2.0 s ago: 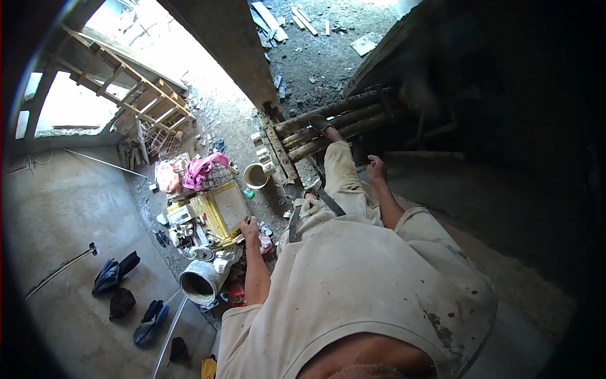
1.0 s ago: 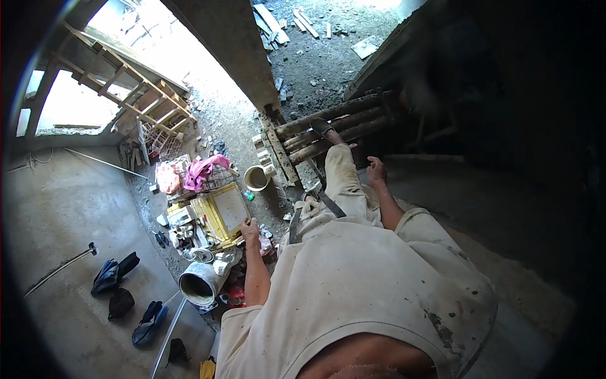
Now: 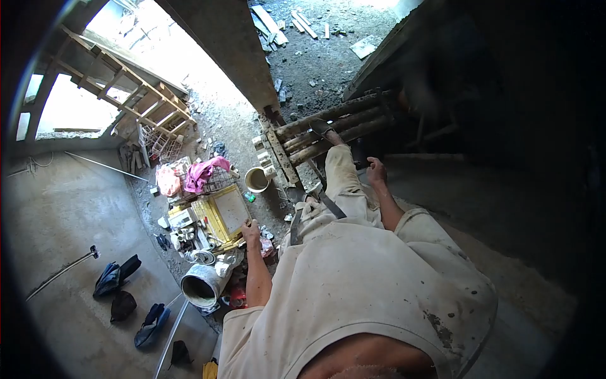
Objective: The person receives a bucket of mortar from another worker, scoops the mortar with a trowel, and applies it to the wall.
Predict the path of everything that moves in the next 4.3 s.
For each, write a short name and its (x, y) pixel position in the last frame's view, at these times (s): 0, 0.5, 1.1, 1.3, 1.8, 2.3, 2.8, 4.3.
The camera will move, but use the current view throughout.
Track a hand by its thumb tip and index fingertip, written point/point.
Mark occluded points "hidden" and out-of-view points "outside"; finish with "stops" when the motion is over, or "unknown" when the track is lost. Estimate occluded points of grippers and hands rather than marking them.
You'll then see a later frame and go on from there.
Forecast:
right hand: (369, 165)/(369, 156) (369, 164)/(370, 155) (368, 164)/(368, 155) (368, 164)/(368, 154) (368, 165)/(368, 155) (369, 165)/(369, 156) (369, 165)/(369, 155) (380, 198)/(380, 189)

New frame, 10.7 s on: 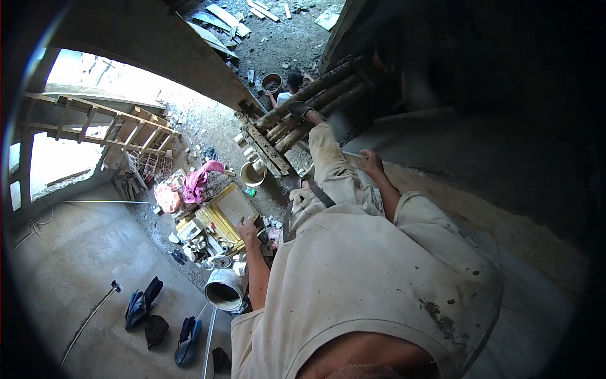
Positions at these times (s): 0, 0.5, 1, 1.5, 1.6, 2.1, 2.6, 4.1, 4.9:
small grey stone piece: (243, 222) (248, 215) (250, 172) (248, 169) (245, 169) (242, 169) (242, 168) (232, 200) (227, 215)
left hand: (249, 215)/(243, 214) (252, 207)/(246, 206) (258, 166)/(251, 167) (255, 163)/(248, 165) (251, 163)/(245, 165) (248, 163)/(241, 164) (248, 163)/(242, 164) (234, 194)/(228, 196) (227, 208)/(223, 212)
right hand: (363, 158)/(362, 150) (370, 161)/(369, 153) (381, 151)/(380, 143) (379, 147)/(378, 139) (377, 147)/(377, 140) (375, 148)/(374, 139) (375, 149)/(375, 140) (360, 129)/(355, 121) (354, 123)/(348, 116)

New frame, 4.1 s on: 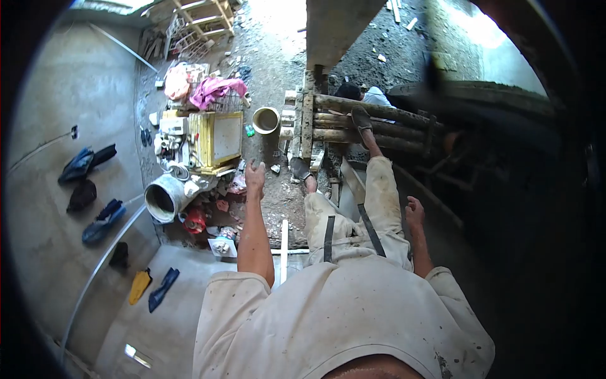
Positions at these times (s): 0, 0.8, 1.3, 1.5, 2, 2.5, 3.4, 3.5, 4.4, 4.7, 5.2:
small grey stone piece: (255, 164) (238, 171) (235, 181) (249, 177) (257, 152) (256, 165) (264, 162) (265, 162) (259, 151) (256, 142) (256, 153)
left hand: (262, 161)/(253, 156) (243, 166)/(235, 164) (241, 177)/(234, 175) (254, 172)/(247, 172) (260, 149)/(253, 148) (260, 162)/(252, 161) (269, 158)/(261, 157) (270, 158)/(261, 157) (263, 148)/(255, 148) (260, 140)/(253, 139) (259, 150)/(253, 149)
right hand: (408, 205)/(410, 195) (409, 199)/(410, 188) (409, 174)/(409, 164) (407, 155)/(406, 146) (421, 186)/(420, 177) (419, 187)/(418, 178) (417, 184)/(416, 174) (418, 183)/(417, 173) (417, 182)/(417, 172) (417, 184)/(416, 174) (409, 181)/(408, 172)

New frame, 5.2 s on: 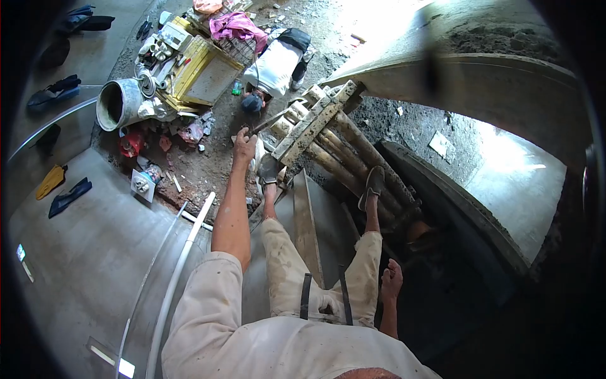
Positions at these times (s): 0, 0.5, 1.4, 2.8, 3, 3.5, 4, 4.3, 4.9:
small grey stone piece: (247, 134) (240, 140) (234, 165) (241, 166) (239, 167) (237, 148) (245, 159) stops
left hand: (254, 134)/(246, 126) (247, 139)/(238, 132) (238, 165)/(233, 158) (246, 166)/(240, 159) (244, 166)/(237, 159) (243, 149)/(236, 141) (251, 158)/(245, 151) stops
right hand: (388, 268)/(392, 258) (384, 264)/(386, 255) (376, 257)/(378, 248) stops

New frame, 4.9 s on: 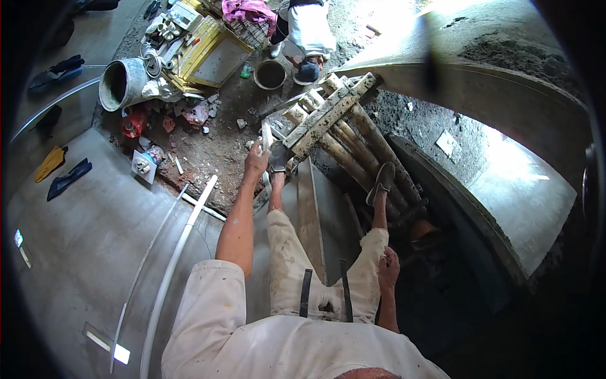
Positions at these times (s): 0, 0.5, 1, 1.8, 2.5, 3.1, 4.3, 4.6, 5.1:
left hand: (268, 149)/(261, 140) (269, 148)/(262, 140) (261, 173)/(255, 165) (202, 220)/(193, 208) (180, 229)/(170, 214) (191, 233)/(183, 221) (193, 231)/(184, 218) (194, 234)/(185, 221) (194, 236)/(188, 225)
right hand: (384, 256)/(387, 246) (384, 256)/(386, 246) (386, 258)/(389, 247) (432, 281)/(439, 271) (406, 270)/(414, 259) (386, 280)/(393, 270) stops

